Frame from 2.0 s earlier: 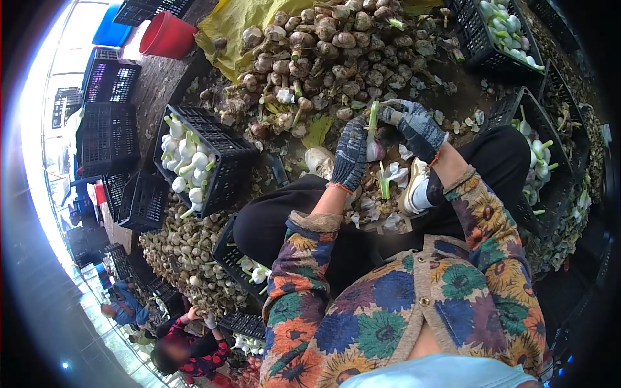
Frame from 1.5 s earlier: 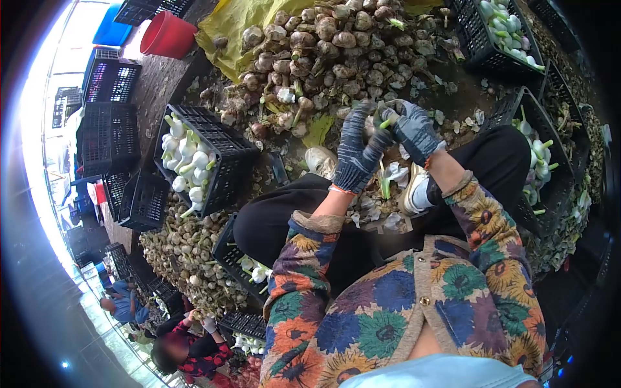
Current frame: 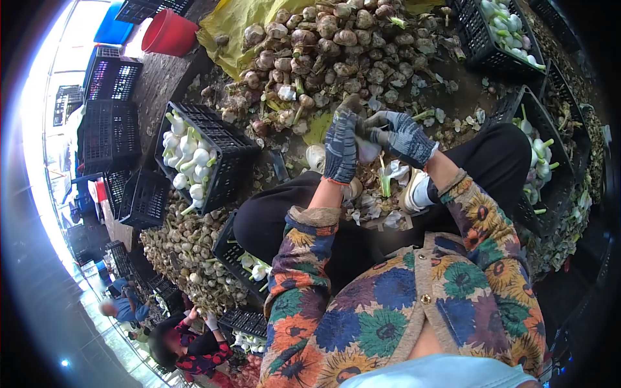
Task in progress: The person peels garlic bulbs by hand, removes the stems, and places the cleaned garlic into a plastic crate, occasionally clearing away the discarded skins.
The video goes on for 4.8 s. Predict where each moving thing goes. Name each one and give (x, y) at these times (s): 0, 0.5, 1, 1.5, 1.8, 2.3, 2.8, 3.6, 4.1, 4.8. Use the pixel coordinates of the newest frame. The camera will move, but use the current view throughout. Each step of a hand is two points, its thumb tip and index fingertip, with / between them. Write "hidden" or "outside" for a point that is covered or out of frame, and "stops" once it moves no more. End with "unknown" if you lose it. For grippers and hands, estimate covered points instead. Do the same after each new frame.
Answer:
purple-tinged garlic bulb with a thin green stem: (366, 147) (359, 136) (329, 130) (343, 131) (231, 183) hidden hidden hidden hidden hidden
white garlic bulb with a green stem: hidden hidden hidden hidden hidden hidden (338, 89) (356, 146) (354, 145) (353, 151)
left hand: (346, 114)/(350, 102) (329, 111)/(341, 113) (298, 119)/(324, 117) (312, 112)/(320, 110) (205, 170)/(210, 158) (243, 240)/(235, 240) (210, 169)/(207, 156) (354, 148)/(348, 131) (346, 146)/(341, 134) (356, 147)/(351, 135)
right hand: (368, 134)/(365, 126) (385, 116)/(379, 115) (389, 185)/(385, 182) (376, 140)/(376, 126) (381, 129)/(379, 126) (352, 79)/(346, 61) (337, 82)/(337, 76) (365, 135)/(367, 141) (366, 140)/(368, 143) (375, 138)/(378, 136)

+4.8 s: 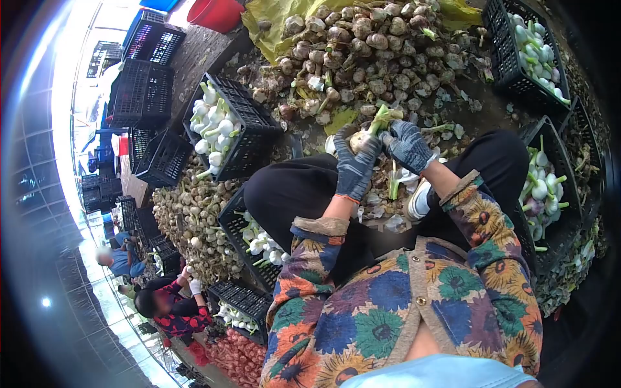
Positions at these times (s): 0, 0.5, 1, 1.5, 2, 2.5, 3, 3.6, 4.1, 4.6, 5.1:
white garlic bulb with a green stem: (360, 142) (373, 147) (369, 147) (348, 139) (354, 153) (353, 148) (361, 156) (353, 143) (359, 148) (333, 141) hidden
left hand: (361, 138)/(361, 128) (365, 137)/(374, 137) (365, 140)/(371, 139) (337, 128)/(348, 132) (361, 145)/(357, 138) (330, 139)/(329, 135) (350, 141)/(356, 139) (337, 132)/(344, 134) (340, 128)/(350, 130) (310, 123)/(320, 120) (223, 220)/(214, 217)
right hand: (383, 134)/(387, 134) (383, 132)/(380, 132) (388, 128)/(381, 129) (417, 107)/(407, 106) (373, 151)/(371, 132) (373, 147)/(377, 139) (369, 151)/(371, 147) (393, 125)/(394, 119) (370, 141)/(369, 138) (377, 145)/(380, 138) (376, 123)/(384, 123)

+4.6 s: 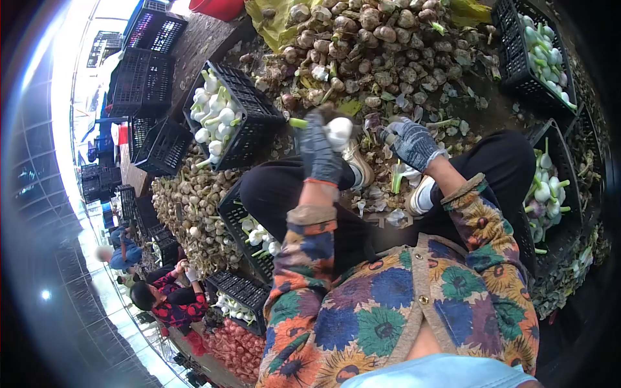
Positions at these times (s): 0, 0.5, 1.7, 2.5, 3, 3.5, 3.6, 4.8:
large garlic bulb with a long stem: hidden hidden (326, 102) (354, 107) (385, 89) (394, 99) (389, 98) (377, 87)
left hand: (315, 113)/(326, 110) (222, 210)/(214, 207) (308, 94)/(318, 88) (346, 98)/(347, 87) (391, 81)/(378, 70) (386, 89)/(396, 88) (379, 86)/(396, 90) (350, 74)/(366, 77)
right hand: (384, 137)/(386, 131) (383, 115)/(390, 115) (334, 96)/(342, 85) (371, 104)/(381, 107) (410, 83)/(416, 87) (416, 88)/(410, 85) (414, 88)/(408, 87) (457, 89)/(450, 83)

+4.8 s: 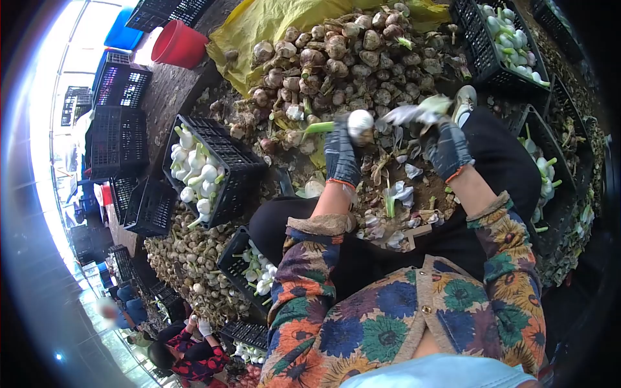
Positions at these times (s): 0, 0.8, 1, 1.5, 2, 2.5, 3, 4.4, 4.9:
large garlic bulb with a long stem: (360, 125) (373, 161) (370, 160) (377, 146) (370, 147) (352, 142) (353, 148) hidden hidden
pinkish garlic bulb with a thick green stem: (393, 33) (393, 33) (393, 33) (393, 33) (393, 33) (393, 33) (393, 33) (392, 33) (376, 132)
left hand: (330, 117)/(346, 116) (361, 130)/(374, 124) (359, 130)/(370, 124) (364, 132)/(368, 131) (364, 132)/(367, 136) (333, 125)/(348, 125) (327, 123)/(347, 129) (353, 130)/(365, 129) (351, 113)/(370, 112)
right hand: (441, 112)/(433, 107) (382, 149)/(386, 155) (387, 152)/(386, 154) (401, 137)/(404, 131) (385, 149)/(390, 144) (423, 111)/(424, 107) (382, 169)/(379, 156) (399, 40)/(406, 34) (398, 114)/(386, 102)

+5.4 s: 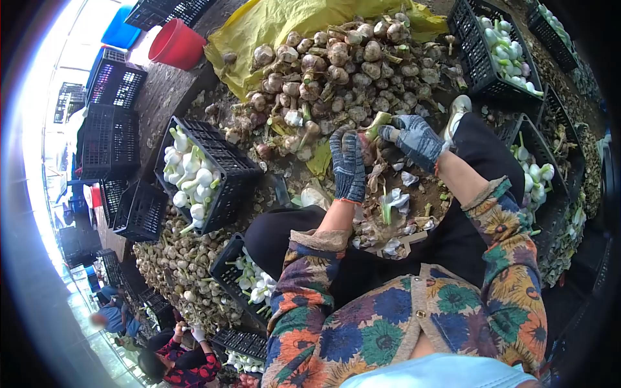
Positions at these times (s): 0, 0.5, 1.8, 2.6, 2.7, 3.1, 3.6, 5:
pinkish garlic bulb with a thick green stem: (363, 144) (357, 149) (378, 154) (378, 154) (377, 153) (378, 148) (377, 144) (373, 154)
left hand: (350, 135)/(350, 130) (330, 133)/(356, 133) (361, 141)/(373, 141) (377, 150)/(375, 141) (381, 150)/(373, 136) (381, 138)/(380, 128) (347, 128)/(353, 128) (339, 134)/(357, 137)
right hand: (384, 132)/(383, 134) (404, 134)/(403, 124) (390, 135)/(387, 129) (396, 130)/(386, 129) (396, 133)/(390, 128) (388, 133)/(385, 132) (420, 107)/(405, 110) (391, 137)/(385, 135)

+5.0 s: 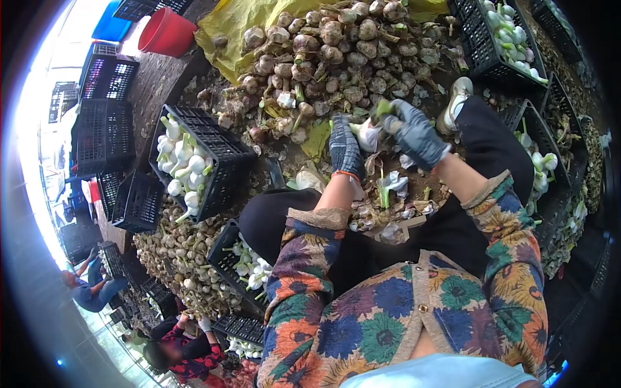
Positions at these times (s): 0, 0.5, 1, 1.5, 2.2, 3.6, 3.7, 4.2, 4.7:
pinkish garlic bulb with a thick green stem: (367, 137) (366, 135) (368, 138) (369, 134) (360, 131) (476, 111) (536, 119) hidden hidden
left hand: (332, 116)/(351, 118) (326, 113)/(338, 107) (352, 116)/(363, 121) (352, 115)/(355, 112) (341, 115)/(347, 111) (359, 111)/(369, 102) (350, 112)/(361, 105) (367, 119)/(378, 117) (366, 120)/(371, 116)
right hand: (386, 118)/(380, 116) (374, 131)/(377, 119) (370, 132)/(371, 128) (379, 137)/(387, 130) (365, 127)/(373, 128) (494, 94)/(473, 91) (552, 111)/(535, 98) (470, 67)/(473, 62) (411, 73)/(415, 64)

